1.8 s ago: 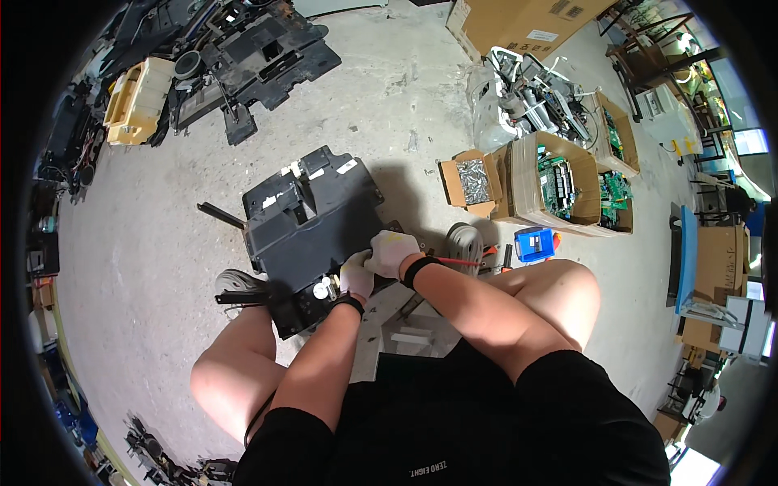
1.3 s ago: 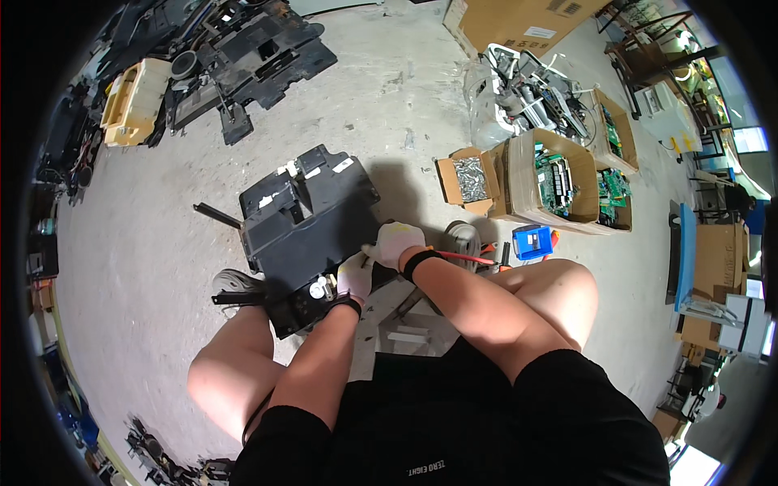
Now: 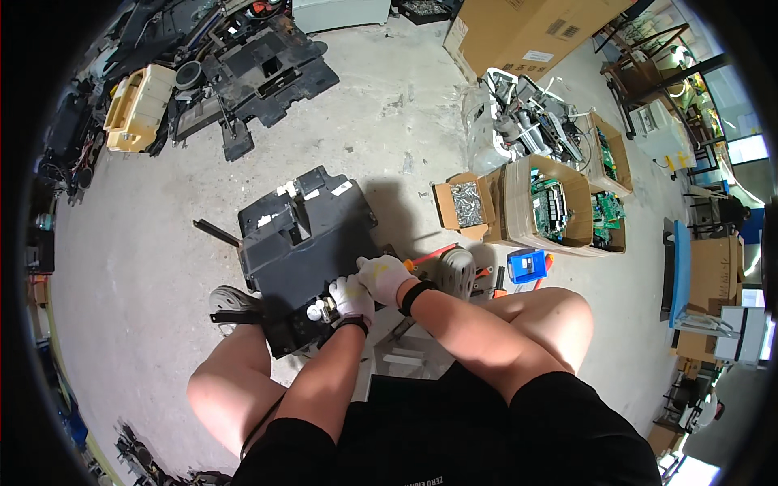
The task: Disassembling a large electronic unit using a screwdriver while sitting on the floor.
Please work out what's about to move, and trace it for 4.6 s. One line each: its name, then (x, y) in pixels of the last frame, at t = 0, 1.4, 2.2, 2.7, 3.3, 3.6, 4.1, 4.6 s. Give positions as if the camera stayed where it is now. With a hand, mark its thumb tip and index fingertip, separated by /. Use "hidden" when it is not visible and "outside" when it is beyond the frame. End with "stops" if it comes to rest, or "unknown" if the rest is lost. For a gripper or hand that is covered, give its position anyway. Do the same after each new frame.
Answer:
red and yellow screwdriver: (421, 260) hidden (461, 292) (432, 278) (423, 260) (439, 268) (430, 267) (421, 267)
right hand: (371, 284)/(367, 285) (369, 291)/(366, 283) (367, 274)/(389, 276) (366, 284)/(367, 278) (368, 280)/(367, 273) (375, 278)/(376, 277) (369, 273)/(374, 268) (366, 281)/(365, 276)

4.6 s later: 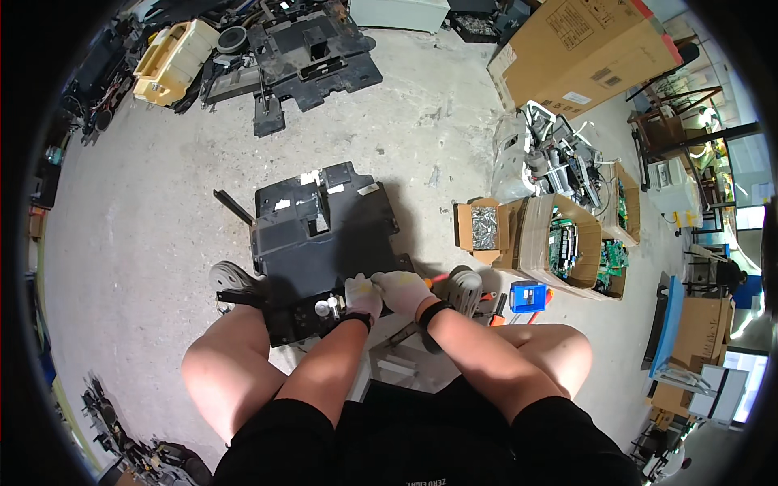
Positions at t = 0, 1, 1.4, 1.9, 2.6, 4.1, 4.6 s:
red and yellow screwdriver: (434, 281) (454, 285) (437, 279) (434, 285) (417, 264) (440, 233) (440, 233)
right hand: (377, 285)/(377, 280) (395, 275)/(394, 273) (383, 280)/(386, 270) (377, 292)/(373, 287) (380, 282)/(387, 282) (391, 284)/(388, 277) (392, 278)/(388, 274)

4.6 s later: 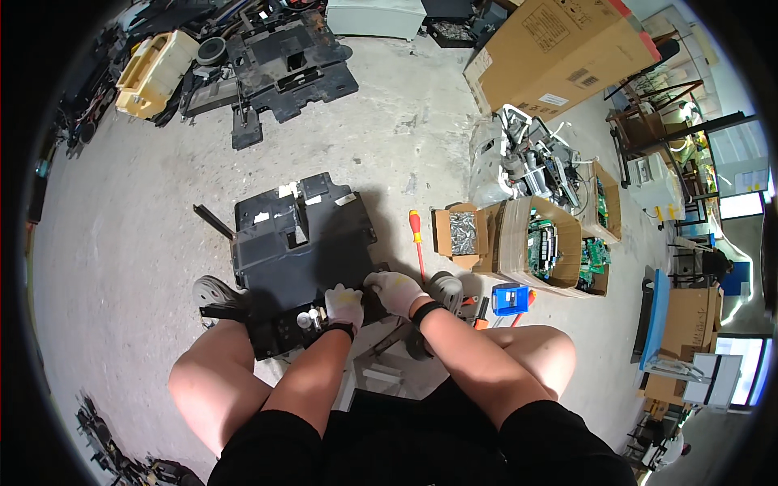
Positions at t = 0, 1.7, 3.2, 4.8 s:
large black electronic unit: (303, 259) (328, 353) (328, 353) (228, 302)
left hand: (361, 304)/(357, 300) (357, 319)/(365, 311) (170, 339)/(185, 320) (201, 283)/(191, 291)
right hand: (372, 287)/(367, 283) (390, 341)/(382, 317) (428, 253)/(436, 241) (361, 324)/(358, 320)

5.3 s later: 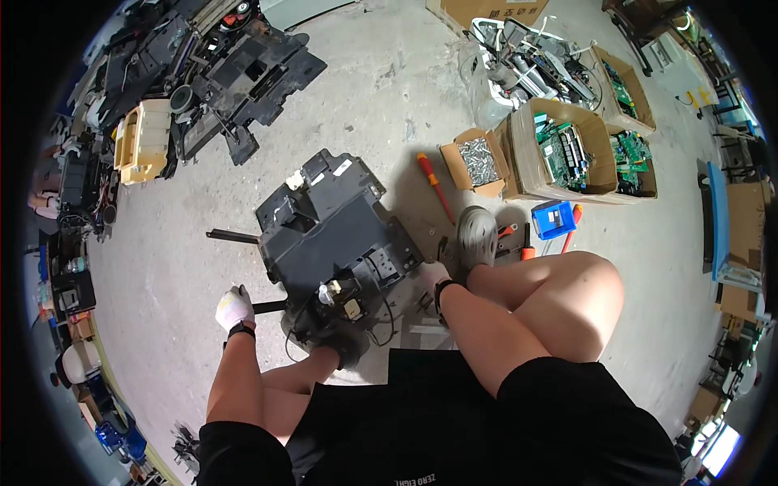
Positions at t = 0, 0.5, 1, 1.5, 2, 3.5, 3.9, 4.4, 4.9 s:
large black electronic unit: (331, 243) (317, 258) (311, 258) (309, 257) (307, 258) (307, 259) (299, 265) (312, 258) (303, 256)
round black base with cable: hidden hidden (391, 273) (393, 270) (383, 254) (388, 205) (403, 183) (382, 143) (382, 143)
left hand: (240, 289)/(237, 299) (235, 292)/(234, 307) (229, 308)/(229, 323) (230, 310)/(232, 325) (225, 316)/(227, 330) stops
right hand: (413, 272)/(413, 270) (405, 280)/(403, 279) (393, 287)/(392, 290) (394, 262)/(403, 279) (395, 258)/(385, 274) (408, 204)/(418, 208) (432, 217)/(428, 222) (411, 181)/(403, 184) (358, 243)/(352, 253)

